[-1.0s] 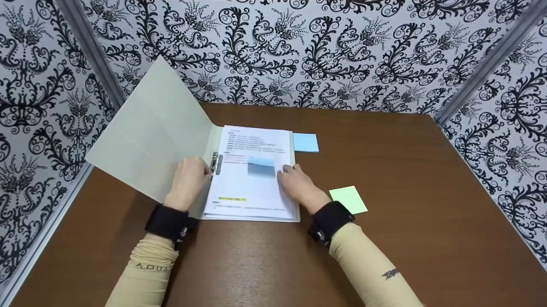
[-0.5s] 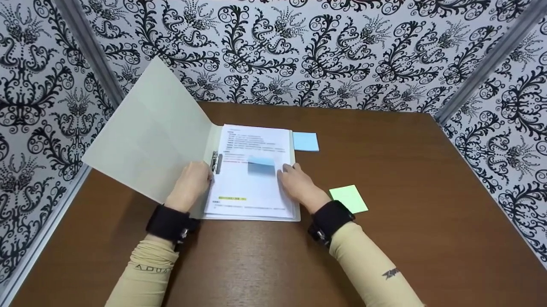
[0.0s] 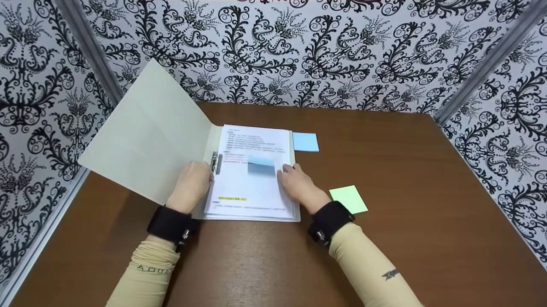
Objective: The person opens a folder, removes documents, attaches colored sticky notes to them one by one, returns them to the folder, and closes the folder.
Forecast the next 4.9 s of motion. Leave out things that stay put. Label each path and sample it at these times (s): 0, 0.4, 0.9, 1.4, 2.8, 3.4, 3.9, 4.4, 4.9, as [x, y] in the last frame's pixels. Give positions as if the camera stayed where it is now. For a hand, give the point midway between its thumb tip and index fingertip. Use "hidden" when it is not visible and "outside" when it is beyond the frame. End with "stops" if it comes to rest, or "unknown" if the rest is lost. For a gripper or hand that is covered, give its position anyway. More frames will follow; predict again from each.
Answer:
pale cream folder: [197, 154] [197, 154] [193, 156] [195, 156] [234, 168] [252, 157] [251, 163] [237, 169] [212, 161]
left hand: [209, 180] [210, 176] [207, 175] [170, 146] [212, 140] [262, 183] [266, 199] [250, 205] [227, 196]
right hand: [283, 177] [283, 178] [283, 179] [283, 181] [291, 199] [290, 187] [293, 172] [288, 187] [285, 196]

